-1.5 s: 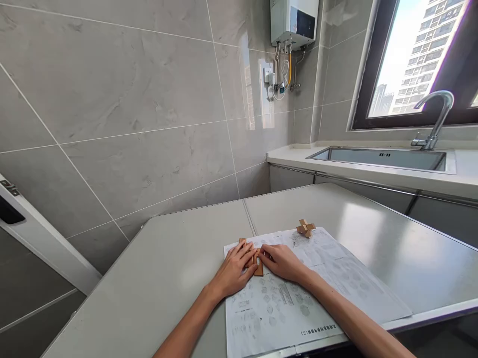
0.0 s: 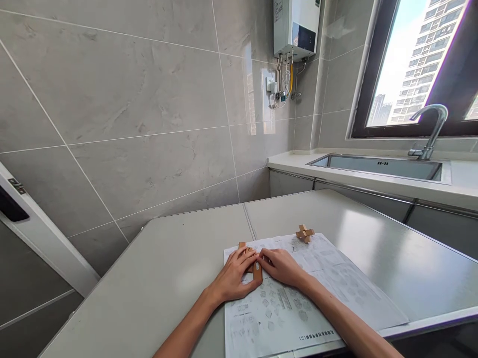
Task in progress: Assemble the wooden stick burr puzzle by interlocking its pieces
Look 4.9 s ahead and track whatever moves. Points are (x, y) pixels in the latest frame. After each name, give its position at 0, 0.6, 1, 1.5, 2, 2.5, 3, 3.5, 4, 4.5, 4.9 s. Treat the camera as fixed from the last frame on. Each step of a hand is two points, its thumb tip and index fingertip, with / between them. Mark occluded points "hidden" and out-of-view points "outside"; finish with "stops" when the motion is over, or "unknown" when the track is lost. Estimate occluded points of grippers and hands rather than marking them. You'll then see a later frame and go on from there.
notched wooden puzzle slat: (250, 267) (250, 267) (250, 267) (246, 270) (244, 251) (242, 248) (245, 253) (243, 252) (248, 251) (253, 255) (255, 258)
wooden puzzle slat with center slot: (258, 270) (256, 266) (257, 266) (257, 267) (257, 266) (257, 268) (259, 270) (259, 263) (259, 251) (263, 242) (262, 248)
left hand: (258, 282)/(263, 255) (263, 288)/(260, 254) (262, 289)/(254, 250) (259, 289)/(257, 255) (252, 260)/(244, 240) (237, 245)/(242, 240) (242, 250)/(244, 244) (247, 251)/(251, 244) (249, 250)/(249, 259) (253, 255)/(254, 261) (253, 266)/(259, 265)
right hand: (260, 258)/(267, 266) (258, 274)/(257, 258) (259, 277)/(254, 260) (259, 279)/(253, 260) (257, 281)/(254, 260) (257, 290)/(253, 260) (259, 286)/(254, 262) (258, 278)/(255, 256) (259, 260)/(258, 244) (269, 245)/(262, 238) (269, 254)/(259, 241)

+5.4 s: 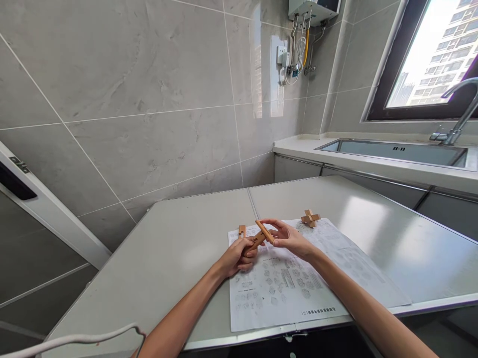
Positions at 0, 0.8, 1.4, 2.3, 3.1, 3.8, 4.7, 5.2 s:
notched wooden puzzle slat: (256, 241) (256, 239) (259, 238) (264, 237) (241, 221) (249, 223) (257, 226) (253, 224)
wooden puzzle slat with center slot: (265, 232) (264, 232) (264, 233) (259, 237) (240, 224) (246, 226) (252, 230) (250, 228)
wooden puzzle slat with side cutout: (242, 231) (242, 231) (242, 231) (242, 231) (242, 231) (257, 245) (265, 239) (268, 235)
left hand: (254, 245)/(257, 247) (254, 234)/(254, 242) (255, 236)/(254, 244) (258, 235)/(253, 245) (239, 224)/(242, 234) (246, 227)/(248, 235) (252, 232)/(255, 238) (248, 229)/(250, 232)
right hand: (270, 244)/(260, 223) (268, 245)/(261, 225) (267, 249)/(260, 224) (265, 255)/(257, 228) (262, 245)/(259, 229) (261, 254)/(254, 243) (266, 240)/(267, 239) (267, 236)/(271, 240)

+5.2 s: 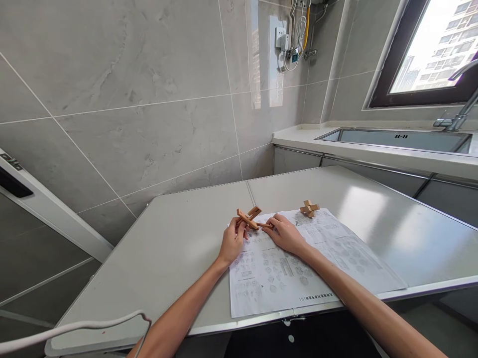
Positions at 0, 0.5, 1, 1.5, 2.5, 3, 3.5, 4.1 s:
notched wooden puzzle slat: (251, 216) (251, 219) (260, 221) (260, 222) (260, 224) (259, 220) (258, 217) (292, 203)
wooden puzzle slat with center slot: (247, 220) (248, 221) (253, 225) (254, 225) (252, 228) (255, 223) (256, 217) (290, 205)
wooden puzzle slat with side cutout: (265, 226) (270, 205) (257, 221) (257, 222) (256, 226) (255, 223) (257, 219) (289, 204)
left hand: (246, 221)/(248, 224) (246, 224)/(247, 228) (251, 230)/(251, 232) (250, 231)/(251, 232) (251, 231)/(251, 233) (251, 230)/(249, 230) (251, 228)/(248, 229) (252, 233)/(251, 231)
right hand: (265, 227)/(269, 231) (273, 211)/(273, 219) (263, 229)/(270, 239) (263, 230)/(271, 241) (260, 233)/(268, 243) (260, 227)/(269, 236) (264, 221)/(271, 231) (286, 202)/(290, 208)

